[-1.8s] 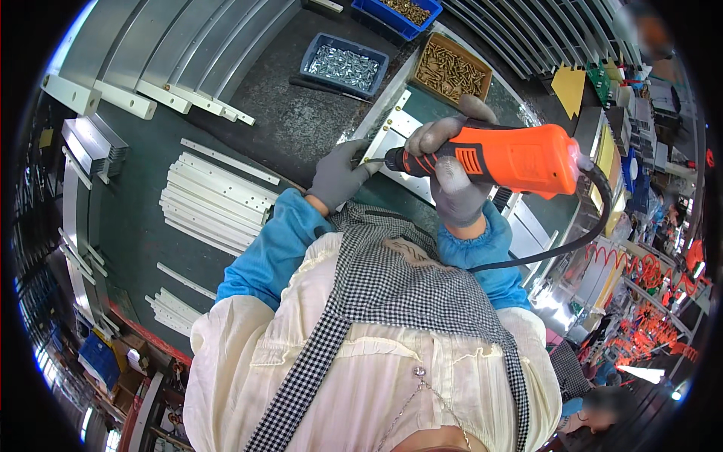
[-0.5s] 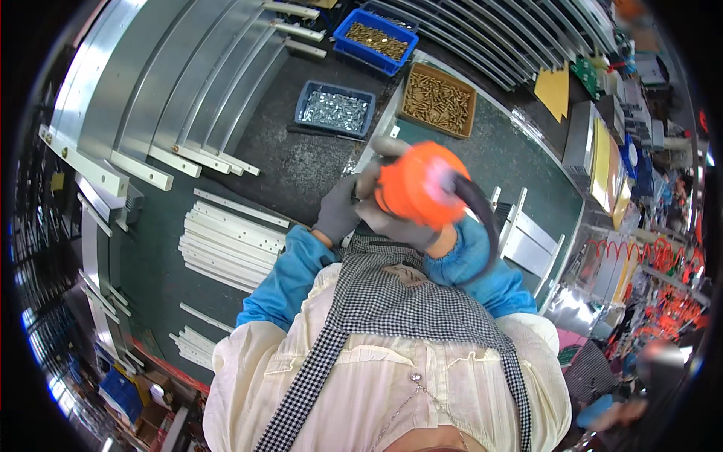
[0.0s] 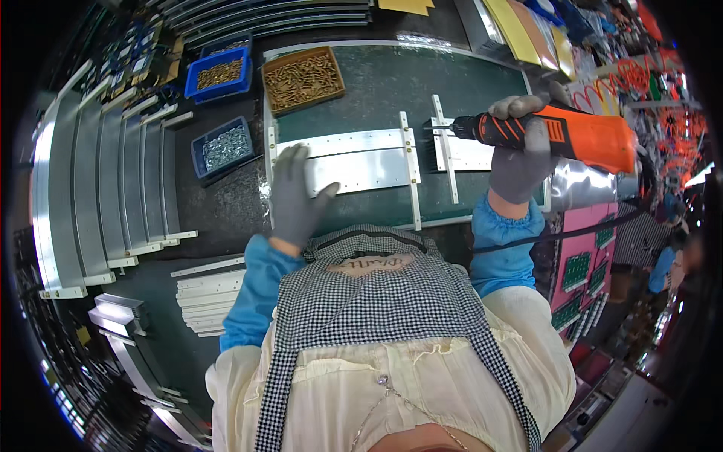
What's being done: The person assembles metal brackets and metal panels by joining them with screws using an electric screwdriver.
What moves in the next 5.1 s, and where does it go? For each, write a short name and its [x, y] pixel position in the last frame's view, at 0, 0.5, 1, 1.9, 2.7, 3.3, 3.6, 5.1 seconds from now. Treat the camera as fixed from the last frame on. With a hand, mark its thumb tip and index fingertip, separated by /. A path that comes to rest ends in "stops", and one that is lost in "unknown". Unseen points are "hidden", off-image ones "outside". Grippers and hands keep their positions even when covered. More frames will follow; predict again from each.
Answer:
orange electric screwdriver: [542, 134] [526, 126] [496, 107] [459, 71] [510, 177] [489, 148] [507, 173] [286, 97]
left hand: [330, 187]/[300, 150] [408, 202]/[394, 134] stops
right hand: [529, 124]/[525, 101] [502, 113]/[521, 93] [450, 110]/[470, 72] [424, 94]/[437, 61] [471, 179]/[492, 137] [442, 160]/[454, 137] [468, 174]/[482, 131] [256, 118]/[267, 74]

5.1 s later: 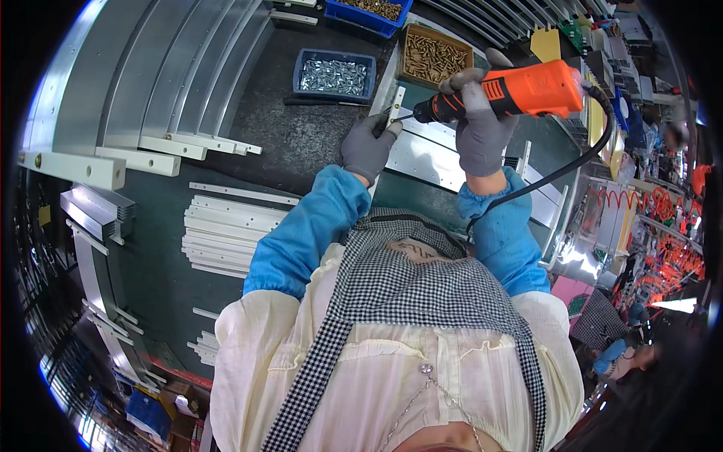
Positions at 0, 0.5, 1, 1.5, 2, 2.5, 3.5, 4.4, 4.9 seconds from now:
orange electric screwdriver: [503, 94] [488, 72] [476, 75] [455, 67] [446, 52] [456, 48] [470, 63] [537, 77] [605, 272]
metal panel assembly with two brackets: [441, 155] [441, 155] [441, 155] [441, 155] [441, 155] [441, 155] [441, 155] [439, 155] [457, 147]
left hand: [399, 128]/[386, 121] [398, 130]/[384, 120] [399, 135]/[384, 120] [395, 163]/[377, 136] [392, 164]/[373, 136] [392, 161]/[373, 132] [392, 165]/[373, 137] [384, 163]/[376, 142] [388, 114]/[398, 110]
right hand: [466, 87]/[489, 57] [426, 82]/[451, 49] [414, 79]/[436, 53] [401, 85]/[416, 68] [396, 80]/[411, 60] [401, 82]/[406, 63] [413, 77]/[430, 37] [492, 87]/[484, 67] [614, 280]/[612, 255]

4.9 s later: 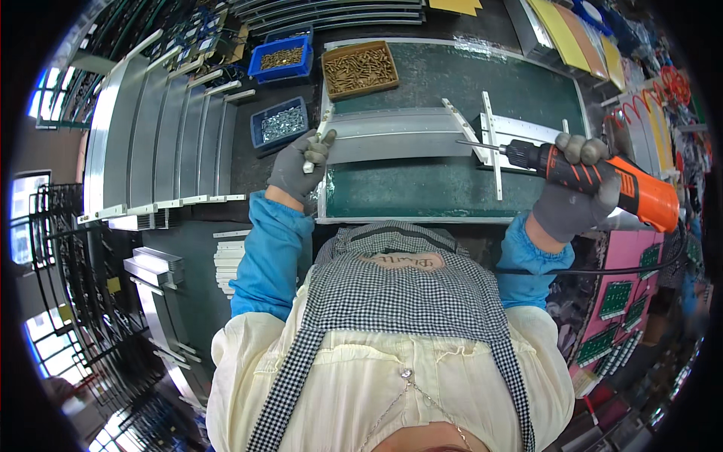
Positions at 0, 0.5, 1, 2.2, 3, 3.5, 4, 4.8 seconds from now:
orange electric screwdriver: [593, 179] [606, 184] [596, 167] [630, 230] [612, 268] [613, 257] [608, 263] [639, 222]
metal panel assembly with two brackets: [395, 134] [397, 132] [390, 155] [396, 150] stops
handful of brass screws: hidden hidden hidden hidden hidden hidden [331, 64] [438, 70]
left hand: [313, 137]/[327, 129] [299, 138]/[314, 131] [332, 202]/[332, 184] [486, 140]/[470, 108] [385, 77]/[380, 60] [354, 59]/[354, 55] [331, 53]/[338, 49] [438, 54]/[446, 51]
right hand: [614, 184]/[591, 150] [621, 191]/[604, 166] [607, 160]/[599, 137] [634, 220]/[627, 207] [628, 268]/[629, 251] [629, 256]/[631, 237] [626, 260]/[628, 242] [652, 221]/[650, 206]

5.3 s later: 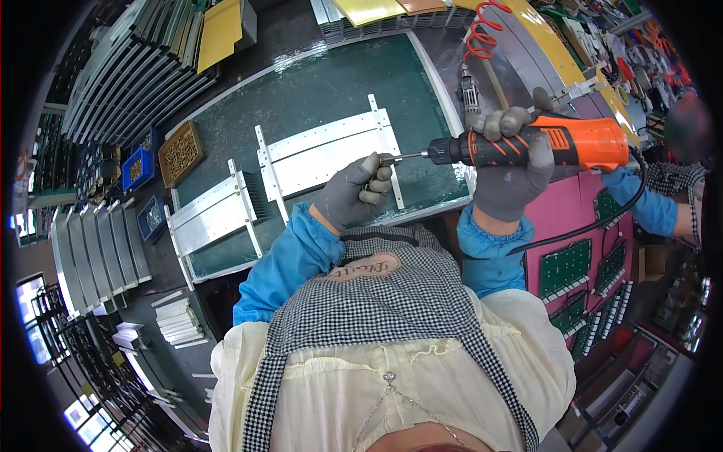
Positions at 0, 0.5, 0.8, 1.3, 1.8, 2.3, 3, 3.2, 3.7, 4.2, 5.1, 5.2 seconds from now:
orange electric screwdriver: [531, 145] [521, 122] [502, 87] [468, 63] [439, 55] [443, 39] [456, 75] [460, 76] [464, 77] [468, 80] [435, 67] [440, 62]
handful of brass screws: [372, 181] [368, 181] hidden hidden hidden [376, 193] [361, 169] [365, 172] [363, 167] [366, 177] [371, 193] [371, 195]
left hand: [369, 152]/[386, 158] [369, 154]/[384, 158] [380, 171]/[386, 183] [403, 177]/[408, 185] [404, 175]/[411, 183] [380, 175]/[393, 184] [349, 151]/[367, 151] [357, 150]/[374, 150] [355, 146]/[376, 148] [363, 151]/[372, 148] [394, 185]/[400, 194] [375, 176]/[390, 183]
right hand: [547, 142]/[517, 124] [529, 104]/[510, 95] [487, 69]/[505, 52] [432, 56]/[461, 32] [389, 66]/[408, 30] [398, 44]/[406, 29] [445, 72]/[440, 42] [452, 70]/[448, 39] [459, 72]/[453, 44] [465, 69]/[460, 47] [384, 86]/[403, 43] [388, 79]/[418, 36]

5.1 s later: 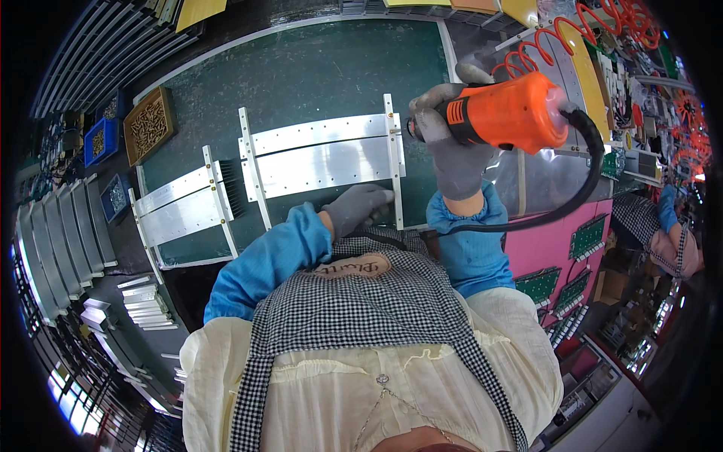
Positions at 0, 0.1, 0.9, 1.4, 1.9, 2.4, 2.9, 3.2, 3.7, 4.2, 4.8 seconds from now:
orange electric screwdriver: [491, 115] [501, 115] [516, 163] [532, 164] [502, 128] [543, 160] [534, 183] [534, 183] [528, 198] [490, 190] [517, 205]
handful of brass screws: [364, 207] [365, 208] [357, 181] [363, 205] [365, 198] [367, 189] [363, 191] [370, 192] hidden hidden [358, 199]
left hand: [389, 198]/[392, 204] [373, 190]/[385, 196] [350, 157]/[373, 160] [366, 177]/[382, 183] [397, 195]/[397, 206] [361, 168]/[381, 171] [359, 166]/[375, 169] [364, 170]/[381, 171] [387, 200]/[393, 207] [398, 204]/[398, 210] [353, 174]/[376, 178]
right hand: [421, 115]/[461, 67] [431, 112]/[484, 67] [501, 165]/[515, 97] [498, 148]/[538, 106] [437, 120]/[479, 76] [529, 157]/[540, 90] [522, 180]/[544, 116] [526, 178]/[527, 127] [496, 182]/[536, 149] [422, 181]/[467, 135] [507, 210]/[521, 134]

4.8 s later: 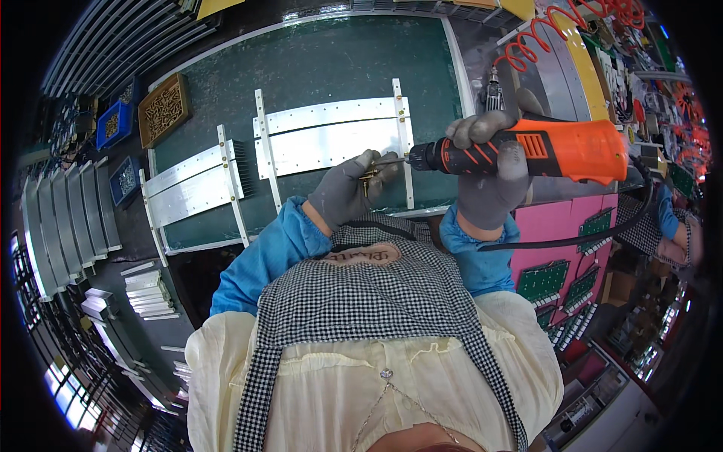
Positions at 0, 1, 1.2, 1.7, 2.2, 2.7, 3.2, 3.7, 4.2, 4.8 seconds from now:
orange electric screwdriver: [522, 151] [327, 23] [292, 24] [266, 33] [211, 44] [254, 63] [259, 77] [288, 48] [239, 61] [221, 56]
white metal bracket bar: [268, 150] [272, 141] [271, 143] [264, 149] [263, 161] [241, 162] [241, 162] [241, 162] [245, 159] [222, 164]
handful of brass screws: [368, 176] hidden hidden hidden hidden [254, 210] [262, 207] hidden hidden hidden
left hand: [363, 151]/[385, 157] [281, 185]/[280, 185] [287, 184]/[291, 185] [280, 191]/[289, 187] [280, 191]/[289, 188] [249, 212]/[252, 194] [253, 203]/[260, 182] [261, 196]/[254, 182] [277, 198]/[271, 199] [250, 198]/[252, 180]
right hand: [512, 152]/[518, 90] [285, 27]/outside [251, 37]/outside [227, 55]/[251, 8] [188, 108]/[187, 58] [242, 46]/[236, 13] [247, 72]/[239, 53] [252, 48]/[273, 12] [203, 106]/[210, 47] [197, 103]/[191, 50]

